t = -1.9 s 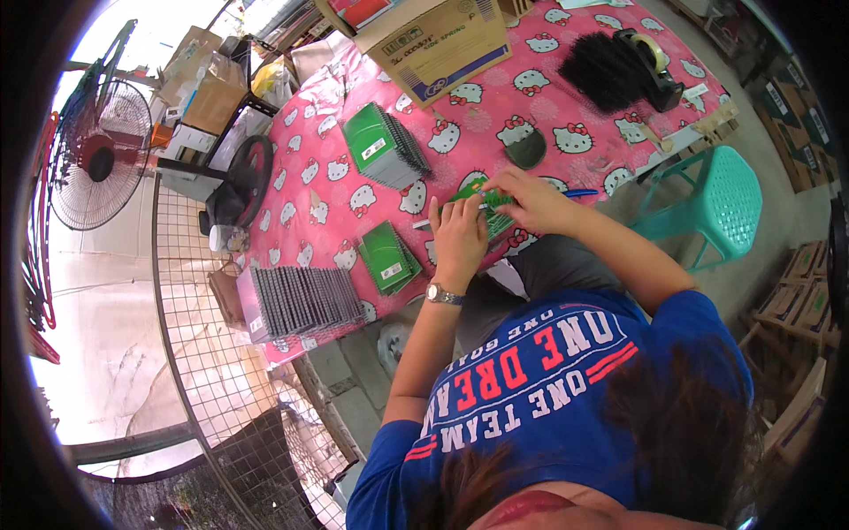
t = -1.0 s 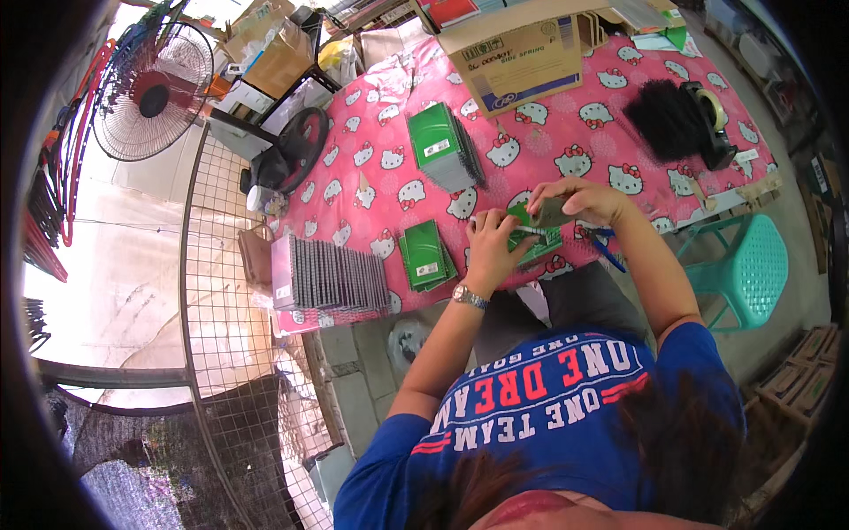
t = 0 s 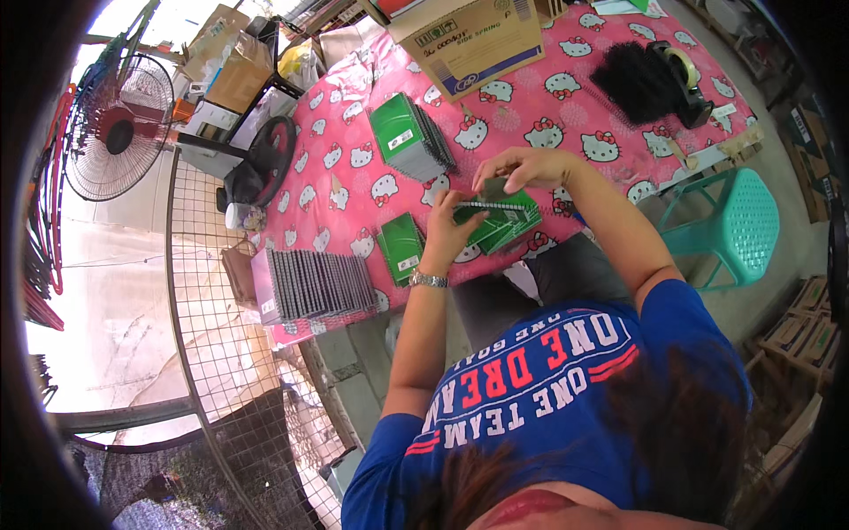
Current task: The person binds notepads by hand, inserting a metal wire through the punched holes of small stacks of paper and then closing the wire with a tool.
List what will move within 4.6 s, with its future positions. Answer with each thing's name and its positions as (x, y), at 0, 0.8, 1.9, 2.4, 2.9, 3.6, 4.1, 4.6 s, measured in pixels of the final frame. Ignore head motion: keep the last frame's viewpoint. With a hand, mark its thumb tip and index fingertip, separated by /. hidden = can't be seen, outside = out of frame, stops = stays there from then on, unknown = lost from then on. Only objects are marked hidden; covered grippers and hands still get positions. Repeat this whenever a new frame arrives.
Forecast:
dark green half-round pad: (499, 189) (512, 146) (542, 152) stops
blue-handled pliers: (577, 216) (577, 216) (477, 236) (560, 197) (594, 200) stops
green notepad: (492, 216) (495, 213) (489, 196) (396, 252) (402, 249) stops
left hand: (484, 218)/(468, 201) (479, 213)/(468, 203) (459, 222)/(458, 213) (387, 276)/(379, 275) (517, 233)/(512, 214) (491, 226)/(495, 215) (496, 213)/(497, 200) (504, 215)/(500, 200)
right hand: (509, 187)/(481, 184) (509, 173)/(503, 155) (482, 242)/(474, 216) (560, 198)/(562, 184) (602, 106)/(602, 103) (524, 217)/(516, 204) (526, 204)/(519, 193) (517, 207)/(512, 189)

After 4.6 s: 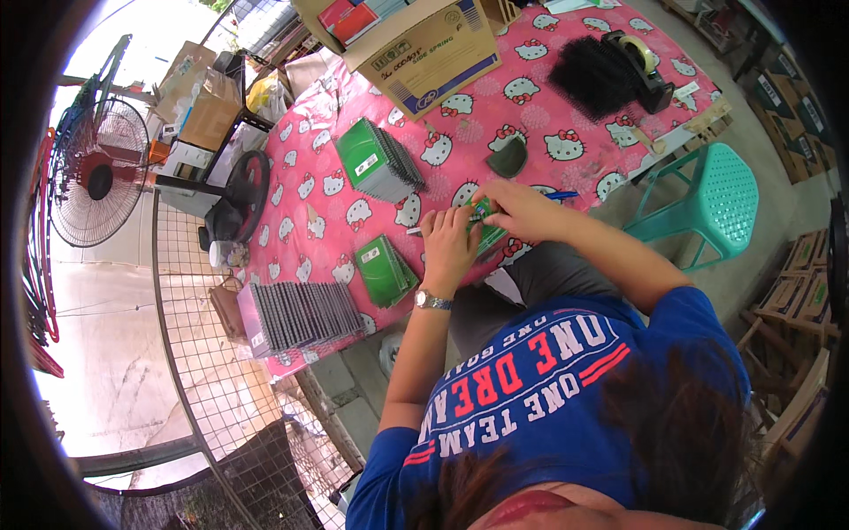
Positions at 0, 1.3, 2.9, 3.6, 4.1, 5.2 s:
dark green half-round pad: (507, 158) (482, 200) (501, 157) stops
blue-handled pliers: (560, 196) (560, 196) hidden (452, 258) (452, 252) (556, 195)
green notepad: (478, 223) (477, 232) (467, 212) (467, 209) (469, 205) (382, 271)
black spiral wire: (475, 219) (475, 220) (461, 198) (459, 202) (456, 199) hidden
left hand: (475, 225)/(470, 210) (471, 232)/(453, 216) (443, 224)/(436, 219) (443, 231)/(440, 224) (444, 231)/(442, 225) (487, 248)/(486, 233)
right hand: (487, 215)/(480, 198) (491, 208)/(470, 200) (502, 182)/(500, 162) (476, 261)/(461, 226) (473, 254)/(461, 235) (573, 96)/(573, 86)

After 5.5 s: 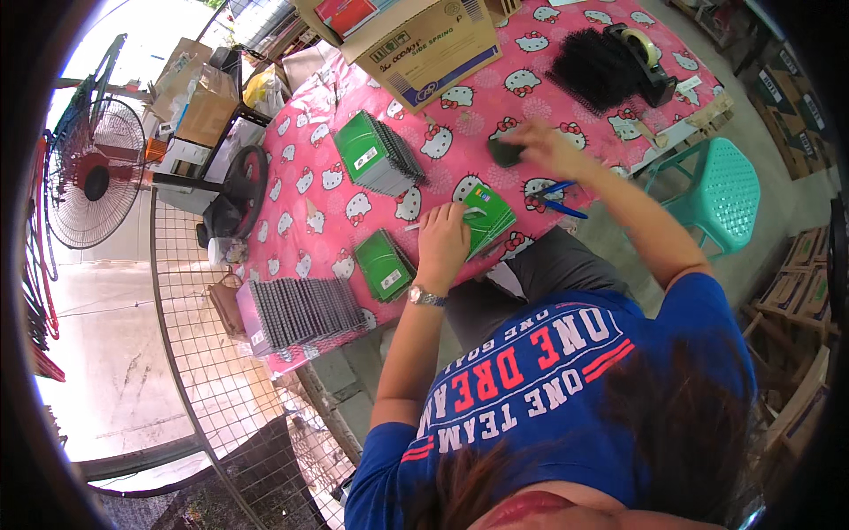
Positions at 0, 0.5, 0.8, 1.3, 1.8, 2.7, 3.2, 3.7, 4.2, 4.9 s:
dark green half-round pad: (505, 150) (505, 150) (505, 150) (505, 150) (483, 208) (480, 202) (460, 158) (502, 155) stops
blue-handled pliers: (553, 197) (553, 197) (553, 197) (553, 197) (553, 197) (553, 197) (553, 197) (549, 214) (499, 257) (471, 258)
green notepad: (479, 219) (482, 216) (485, 214) (484, 219) (476, 231) (477, 224) (468, 211) (463, 200) stops
green notepad: hidden hidden hidden hidden hidden hidden (491, 227) (491, 227) (491, 227) (501, 241)
black spiral wire: hidden (486, 196) (484, 198) (479, 205) (468, 224) (478, 217) (467, 204) (455, 194) (450, 195) (456, 199)
left hand: (467, 222)/(467, 208) (470, 212)/(467, 202) (473, 211)/(471, 199) (477, 219)/(471, 205) (481, 229)/(465, 218) (476, 223)/(459, 212) (454, 215)/(446, 210) (443, 215)/(433, 209) (438, 220)/(433, 217) (451, 224)/(446, 226)
right hand: (527, 147)/(513, 133) (495, 199)/(483, 193) (500, 197)/(488, 192) (483, 192)/(484, 175) (494, 196)/(469, 185) (500, 209)/(475, 201) (498, 165)/(481, 157) (549, 210)/(547, 182) (526, 248)/(527, 223) (554, 234)/(554, 217)

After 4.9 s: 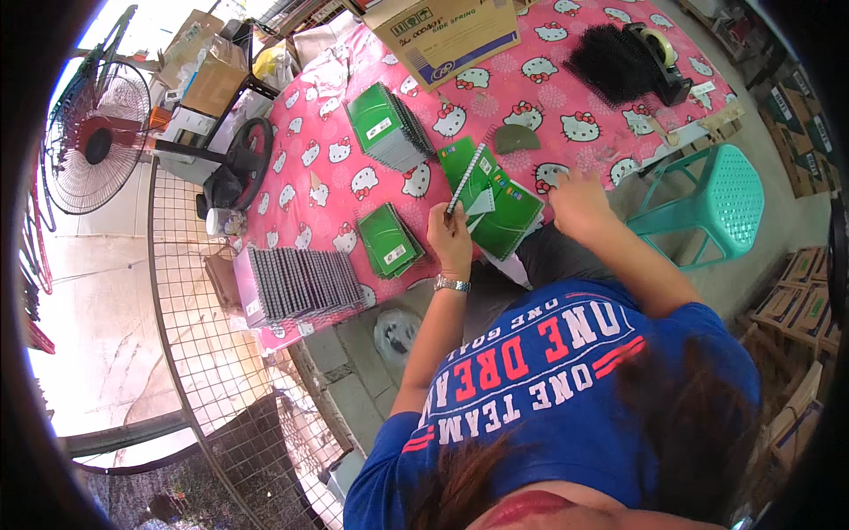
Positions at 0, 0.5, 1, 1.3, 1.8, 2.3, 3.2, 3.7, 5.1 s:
blue-handled pliers: (496, 221) (476, 222) (477, 223) (481, 213) (497, 216) (514, 216) (492, 180) (567, 169) (567, 169)
green notepad: (472, 185) (475, 183) (477, 179) (463, 178) (384, 239) stops
green notepad: (456, 159) (456, 159) (456, 159) (456, 159) (456, 159) (453, 167) (499, 258) (493, 198) (504, 183)
green notepad: (509, 223) (518, 206) stops
left hand: (458, 204)/(453, 206) (456, 210)/(453, 209) (460, 214)/(456, 209) (447, 208)/(445, 216) (387, 254)/(370, 258) (451, 185)/(437, 166) (475, 262)/(487, 244) (472, 200)/(496, 195) (508, 199)/(493, 191)
right hand: (561, 221)/(562, 204) (481, 235)/(473, 202) (479, 230)/(476, 205) (485, 229)/(471, 197) (496, 231)/(482, 196) (491, 209)/(483, 185) (468, 160)/(471, 160) (503, 197)/(484, 179) (559, 115)/(552, 106)

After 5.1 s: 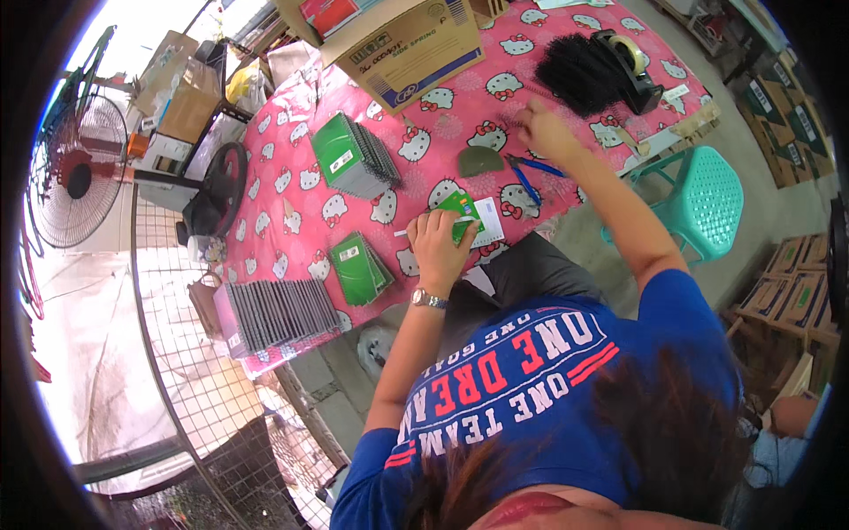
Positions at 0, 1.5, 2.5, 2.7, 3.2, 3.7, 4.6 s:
dark green half-round pad: (479, 162) (452, 156) (486, 203) (485, 200) (456, 189) (439, 202) (456, 174)
blue-handled pliers: (529, 174) (529, 174) (529, 174) (529, 174) (529, 174) (529, 174) (511, 178)
green notepad: (458, 220) (438, 229) (440, 232) (442, 233) (437, 236) (440, 233) (441, 219)
black spiral wire: hidden hidden (456, 220) (458, 220) (445, 219) (441, 214) (436, 199)
left hand: (472, 223)/(457, 217) (475, 225)/(464, 216) (459, 230)/(441, 219) (458, 229)/(440, 216) (440, 227)/(421, 215) (434, 225)/(421, 216) (429, 225)/(421, 215)
right hand: (523, 132)/(516, 123) (469, 162)/(451, 151) (499, 208)/(479, 202) (495, 201)/(478, 193) (472, 195)/(459, 190) (462, 194)/(448, 189) (516, 184)/(522, 172)

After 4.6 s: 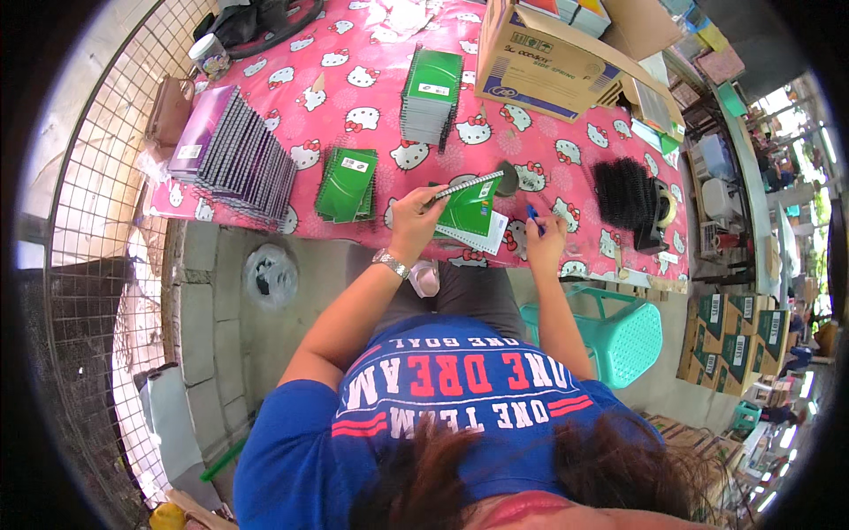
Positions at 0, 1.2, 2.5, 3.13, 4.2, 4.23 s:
blue-handled pliers: (535, 219) (558, 238) stops
green notepad: (468, 203) (353, 198) (348, 182) stops
green notepad: (474, 233) (474, 233) (467, 213) stops
left hand: (444, 198)/(445, 185) (367, 150)/(369, 147) (469, 210)/(472, 199) (468, 215)/(468, 206) (469, 224)/(469, 211) (469, 224)/(469, 211)
right hand: (524, 225)/(535, 220) (529, 226)/(540, 209) (490, 216)/(487, 195) (491, 219)/(482, 203) (492, 191)/(498, 177) (492, 192)/(500, 178)

